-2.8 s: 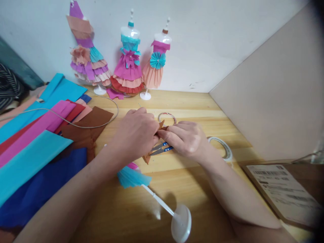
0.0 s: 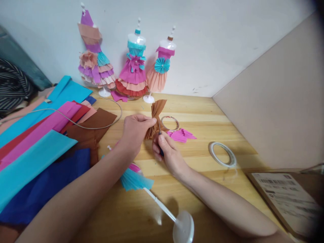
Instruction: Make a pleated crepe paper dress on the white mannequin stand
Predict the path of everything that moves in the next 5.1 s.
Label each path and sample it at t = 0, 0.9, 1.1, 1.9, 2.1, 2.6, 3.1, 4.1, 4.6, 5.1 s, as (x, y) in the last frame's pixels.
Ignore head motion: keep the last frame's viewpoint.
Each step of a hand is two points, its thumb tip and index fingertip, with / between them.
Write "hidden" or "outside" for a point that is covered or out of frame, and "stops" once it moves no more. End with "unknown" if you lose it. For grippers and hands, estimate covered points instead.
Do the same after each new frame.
brown pleated crepe paper fan: (156, 116) (158, 117) (157, 117) (159, 115) (161, 115) (162, 114) (164, 115) (160, 113) (161, 115) (162, 116)
blue thread snips: (160, 142) (161, 141) (162, 141) (164, 142) (166, 141) (169, 140) stops
left hand: (158, 120)/(156, 123) (160, 122)/(159, 126) (160, 122)/(159, 125) (161, 123)/(161, 126) (161, 123)/(161, 127) (161, 123)/(161, 128) (161, 124)/(163, 128) (161, 120)/(156, 125) (162, 123)/(159, 127) (164, 123)/(161, 125)
right hand: (158, 134)/(157, 143) (160, 133)/(158, 144) (161, 133)/(159, 144) (164, 131)/(159, 142) (165, 128)/(161, 141) (166, 128)/(163, 140) (167, 126)/(167, 140) (167, 128)/(166, 142) (167, 127)/(167, 144) (168, 127)/(168, 142)

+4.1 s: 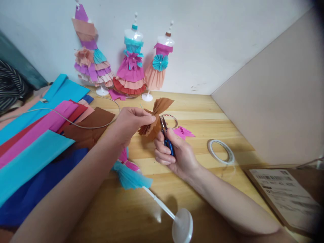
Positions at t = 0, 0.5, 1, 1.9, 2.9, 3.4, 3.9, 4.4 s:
brown pleated crepe paper fan: (158, 111) (159, 113) (160, 114) (156, 111) (162, 139) (161, 137) (165, 139) (165, 137)
blue thread snips: (167, 136) (167, 137) (168, 137) (160, 165) (159, 172) stops
left hand: (159, 118)/(154, 124) (161, 121)/(157, 125) (162, 121)/(159, 124) (153, 120)/(150, 123) (161, 144)/(162, 150) (161, 145)/(162, 152) (159, 146)/(159, 152) (158, 144)/(158, 153)
right hand: (165, 126)/(164, 141) (165, 126)/(165, 142) (166, 125)/(167, 141) (160, 167)/(162, 164) (170, 141)/(164, 143) (168, 139)/(169, 142) (166, 142)/(160, 142) (165, 144)/(163, 144)

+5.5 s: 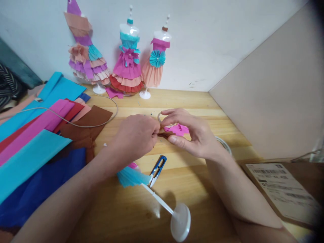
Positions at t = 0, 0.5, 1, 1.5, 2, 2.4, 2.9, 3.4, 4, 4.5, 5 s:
brown pleated crepe paper fan: (162, 134) (155, 133) (146, 132) (143, 141) (124, 180) (115, 188) (116, 187) (118, 172) (138, 140) (130, 146) (127, 152)
left hand: (152, 133)/(152, 140) (153, 121)/(154, 122) (146, 96)/(149, 92) (149, 156)/(148, 153) (146, 188)/(145, 184) (137, 190)/(135, 185) (135, 183)/(130, 186) (132, 179)/(129, 184) (133, 198)/(140, 198) (112, 170)/(117, 157) (113, 169)/(116, 169)
right hand: (165, 139)/(162, 133) (161, 132)/(160, 137) (144, 141)/(147, 144) (155, 155)/(153, 156) (142, 187)/(142, 186) (130, 190)/(136, 188) (132, 181)/(139, 188) (131, 182)/(135, 189) (142, 153)/(145, 155) (135, 159)/(140, 159) (132, 162)/(137, 162)

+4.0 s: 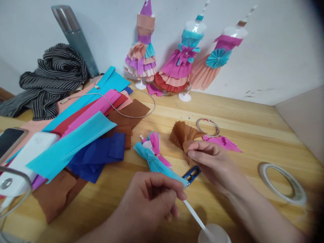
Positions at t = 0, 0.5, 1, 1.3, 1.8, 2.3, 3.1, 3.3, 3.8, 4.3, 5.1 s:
brown pleated crepe paper fan: (182, 138) (172, 142) (166, 146) (164, 147) (167, 147) (168, 146) (169, 144) (171, 143) stops
left hand: (177, 192)/(184, 196) (147, 159)/(153, 149) (148, 159)/(151, 159) (146, 158)/(150, 161) (147, 158)/(152, 158) (139, 154)/(143, 153) (153, 172)/(159, 174) (156, 175)/(162, 172) (151, 162)/(149, 161) (155, 165)/(147, 169) (148, 161)/(151, 163)
right hand: (186, 153)/(188, 156) (176, 156)/(179, 158) (172, 159)/(175, 160) (170, 159)/(174, 162) (171, 158)/(174, 161) (172, 158)/(176, 162) (174, 159)/(177, 162) (175, 157)/(178, 159) (175, 158)/(178, 160) (177, 157)/(180, 160) (175, 155)/(179, 160)

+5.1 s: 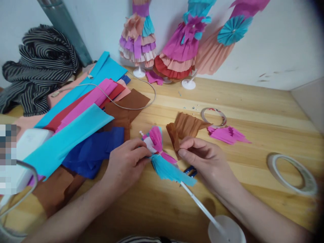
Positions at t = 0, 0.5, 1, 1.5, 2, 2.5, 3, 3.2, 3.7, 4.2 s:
brown pleated crepe paper fan: (173, 136) (165, 136) (168, 134) (167, 135) (176, 129) (177, 124) (179, 128) (175, 130) (184, 135) (182, 133)
white mannequin stand with unfinished turquoise and pink dress: (166, 166) (166, 167) (164, 167) (166, 168) (166, 168) (166, 168) (167, 171) (166, 173) (168, 173) (168, 175)
left hand: (147, 156)/(151, 158) (153, 160)/(153, 160) (150, 160)/(150, 165) (149, 163)/(150, 166) (153, 159)/(153, 164) (151, 161)/(155, 165) (151, 162)/(154, 169) (151, 164)/(154, 171) (155, 167)/(156, 168) (152, 168)/(153, 172)
right hand: (177, 149)/(181, 154) (169, 149)/(177, 153) (172, 148)/(175, 152) (170, 148)/(173, 152) (175, 145)/(177, 148) (175, 144)/(178, 150) (174, 146)/(178, 150) (170, 148)/(173, 153) (178, 150)/(181, 155) (177, 149)/(179, 157)

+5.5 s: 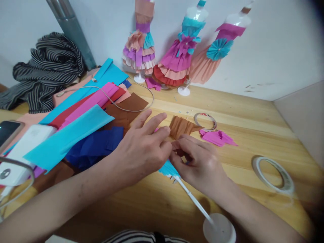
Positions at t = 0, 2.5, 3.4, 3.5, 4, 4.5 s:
brown pleated crepe paper fan: (175, 146) (144, 148) (149, 159) (150, 160) (152, 166) hidden
white mannequin stand with unfinished turquoise and pink dress: (168, 169) (162, 161) (158, 151) (158, 147) (160, 146) (162, 146)
left hand: (164, 142)/(163, 146) (136, 134)/(137, 144) unknown
right hand: (172, 148)/(174, 159) (168, 154)/(167, 156) (162, 158)/(155, 150) (163, 152)/(157, 149) (164, 148)/(162, 145) (167, 138)/(165, 142)

